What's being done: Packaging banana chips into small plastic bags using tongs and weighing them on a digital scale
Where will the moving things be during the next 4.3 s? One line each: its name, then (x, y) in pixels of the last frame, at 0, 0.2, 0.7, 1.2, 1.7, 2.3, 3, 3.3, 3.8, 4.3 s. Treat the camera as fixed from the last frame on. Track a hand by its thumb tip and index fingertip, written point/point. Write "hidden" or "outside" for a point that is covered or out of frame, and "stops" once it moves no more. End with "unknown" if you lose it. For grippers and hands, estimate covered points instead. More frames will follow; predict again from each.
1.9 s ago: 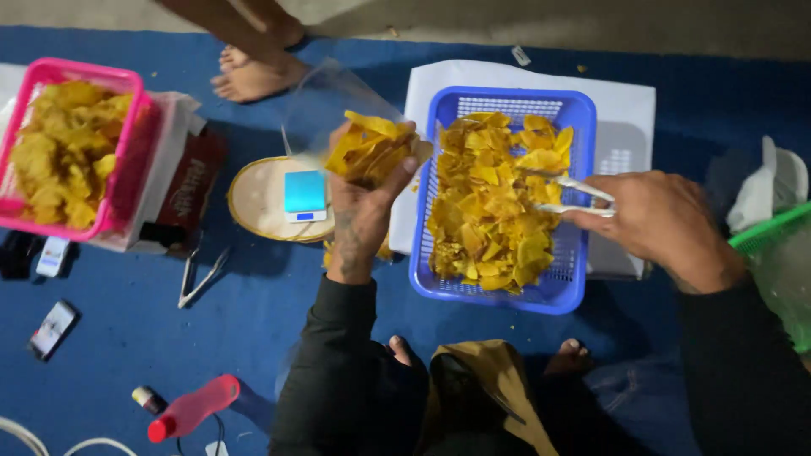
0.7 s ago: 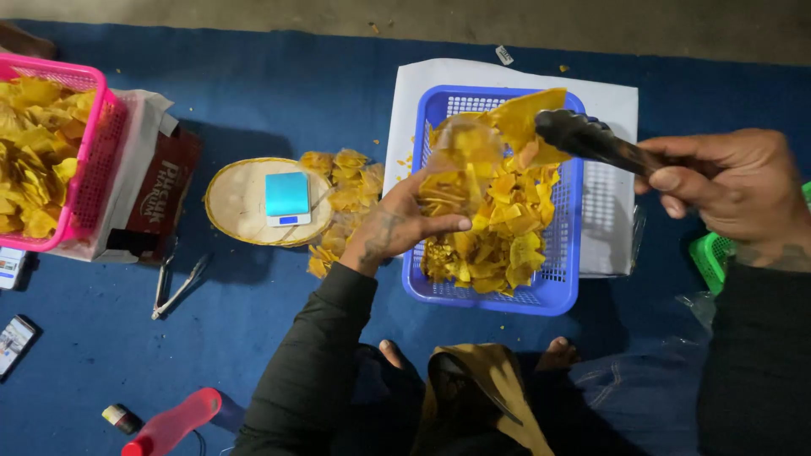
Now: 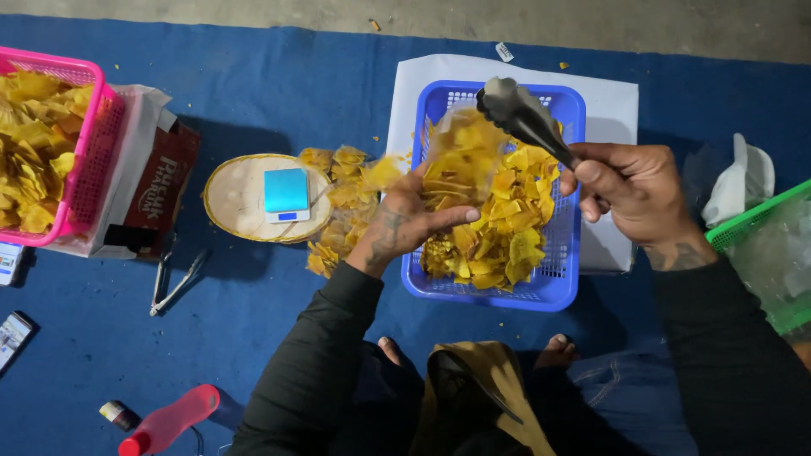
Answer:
metal tongs: (535, 127) (573, 112) (550, 176) (570, 170) (583, 173) (599, 177) (594, 185) (592, 192) (540, 248) (508, 243)
small clear bag of banana chips: (459, 162) (467, 182) (230, 151) (252, 214) (294, 189) (291, 197) (291, 197) (291, 197) (290, 198) (260, 190)
left hand: (475, 217)/(467, 171) (477, 231)/(474, 178) (257, 149)/(231, 132) (254, 204)/(241, 204) (285, 189)/(264, 200) (214, 218)/(238, 226) (221, 212)/(244, 226) (234, 209)/(250, 225) (263, 202)/(261, 213) (226, 177)/(219, 169)
right hand: (581, 169)/(565, 146) (621, 157)/(601, 149) (576, 195)/(570, 179) (599, 190)/(599, 169) unknown

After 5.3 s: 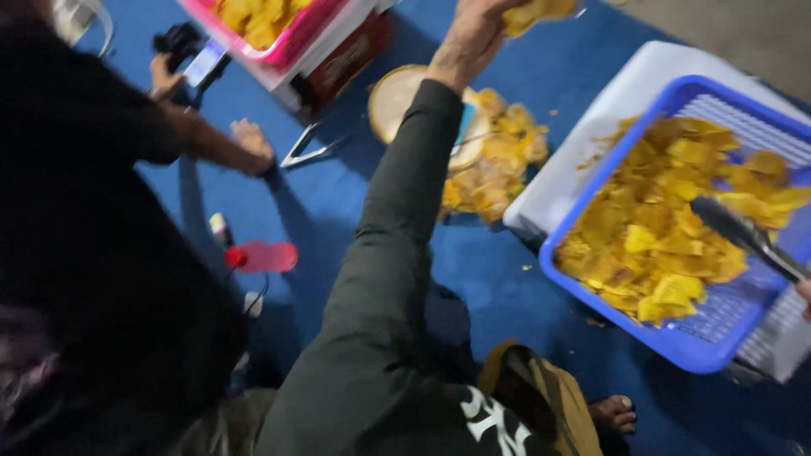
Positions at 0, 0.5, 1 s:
metal tongs: (795, 239) outside (704, 274)
small clear bag of banana chips: (539, 13) (734, 91) (728, 71)
left hand: (505, 19)/(524, 0) (703, 146)/(788, 44) (721, 112)/(769, 43)

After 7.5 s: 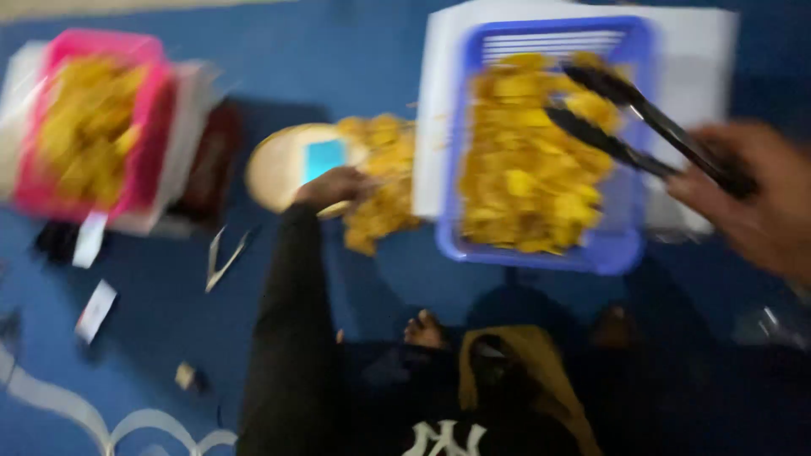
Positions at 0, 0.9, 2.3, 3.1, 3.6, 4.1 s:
metal tongs: (640, 127) hidden hidden (526, 130) (534, 163) (569, 99)
small clear plastic bag: hidden hidden (504, 228) (479, 220) (507, 230) (365, 220)
left hand: (390, 172)/(389, 183) (398, 185)/(403, 160) (430, 295)/(444, 165) (470, 224)/(469, 213) (514, 263)/(502, 228) (376, 202)/(373, 213)
right hand: (667, 186)/(678, 149) (424, 326)/(408, 331) (527, 156)/(539, 130) (522, 201)/(534, 178) (524, 231)/(533, 182) (561, 187)/(564, 167)

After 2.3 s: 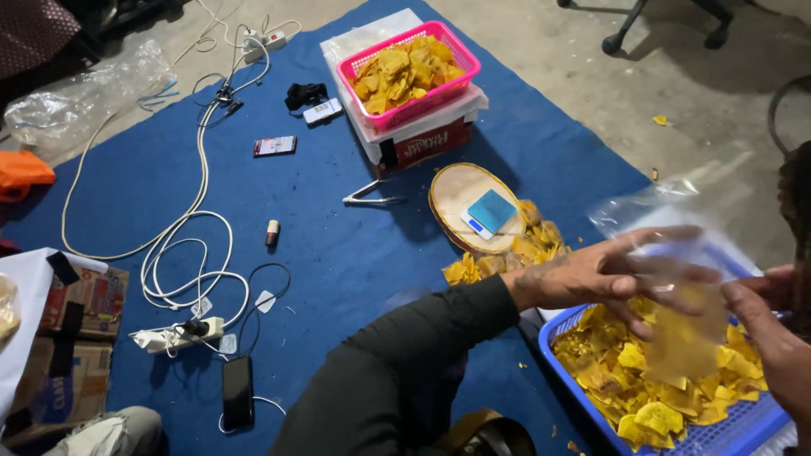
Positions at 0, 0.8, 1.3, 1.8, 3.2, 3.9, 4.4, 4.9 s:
metal tongs: hidden (781, 257) (765, 285) outside (752, 255) (728, 346) (719, 317) (710, 295)
small clear plastic bag: (682, 317) (672, 292) (690, 316) (565, 232) (562, 128) (586, 182) (576, 188) (586, 187)
left hand: (635, 286)/(692, 231) (662, 289)/(662, 284) (674, 343)/(684, 313) (591, 225)/(569, 234) (546, 110)/(539, 113) (582, 188)/(548, 161) (573, 182)/(563, 168) (576, 184)/(559, 162)
right hand: (732, 292)/(760, 282) (727, 304)/(754, 295) (706, 326)/(750, 298) (749, 334)/(765, 322) (797, 323)/(783, 275) (728, 379)/(761, 340) (722, 353)/(752, 315) (717, 325)/(744, 299)

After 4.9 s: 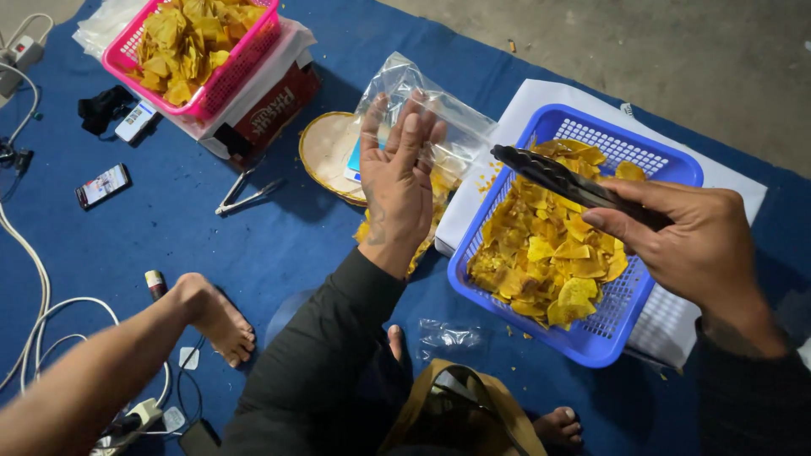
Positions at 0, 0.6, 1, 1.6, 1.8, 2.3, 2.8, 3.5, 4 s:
metal tongs: (577, 187) (528, 192) (518, 175) (633, 215) (634, 225) (632, 186) (638, 220) (625, 212) (572, 212)
small clear plastic bag: (424, 120) (488, 137) (480, 161) (411, 156) (427, 156) (443, 165) (450, 170) (467, 181) (485, 202)
left hand: (411, 124)/(387, 101) (502, 183)/(468, 107) (504, 179)/(448, 131) (365, 121)/(355, 113) (377, 121)/(403, 114) (395, 125)/(401, 116) (411, 125)/(422, 126) (420, 129)/(433, 142) (438, 149)/(459, 158)
right hand: (590, 216)/(605, 179) (548, 228)/(540, 193) (547, 209)/(556, 156) (643, 250)/(665, 198) (633, 252)/(663, 219) (636, 209)/(657, 190) (649, 240)/(655, 221) (663, 245)/(672, 195) (634, 234)/(615, 192)

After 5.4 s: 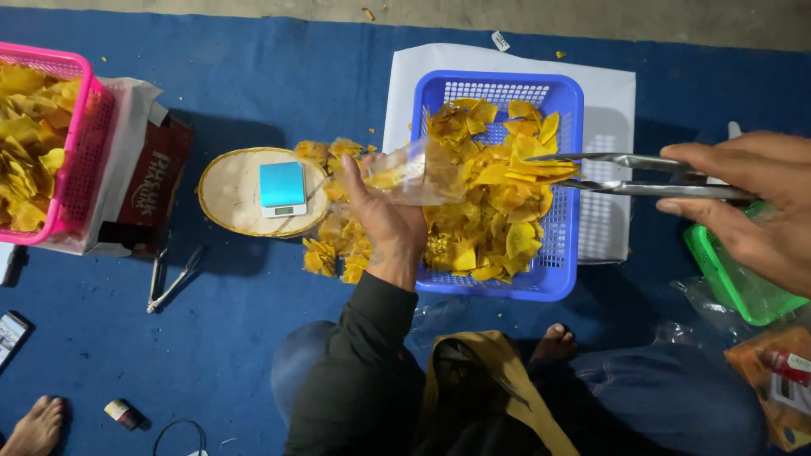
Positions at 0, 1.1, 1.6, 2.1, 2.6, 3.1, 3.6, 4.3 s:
metal tongs: (627, 175) (527, 170) (486, 183) (576, 162) (549, 226) (597, 216) (594, 191) (579, 202)
small clear plastic bag: (412, 175) (410, 183) (415, 185) (431, 184) (442, 191) (431, 197) (439, 196) (442, 195)
bunch of large banana chips: hidden hidden hidden hidden hidden (519, 218) (518, 198) (512, 238)
left hand: (345, 161)/(378, 166) (334, 190)/(363, 180) (340, 191)/(371, 183) (362, 171)/(384, 169) (422, 191)/(393, 148) (381, 175)/(385, 146) (359, 178)/(395, 160) (368, 181)/(418, 157)
right hand: (664, 207)/(663, 149) (575, 167)/(569, 156) (545, 181)/(526, 175) (638, 212)/(626, 145) (588, 247)/(573, 231) (637, 237)/(613, 192) (694, 214)/(646, 165) (664, 201)/(614, 160)

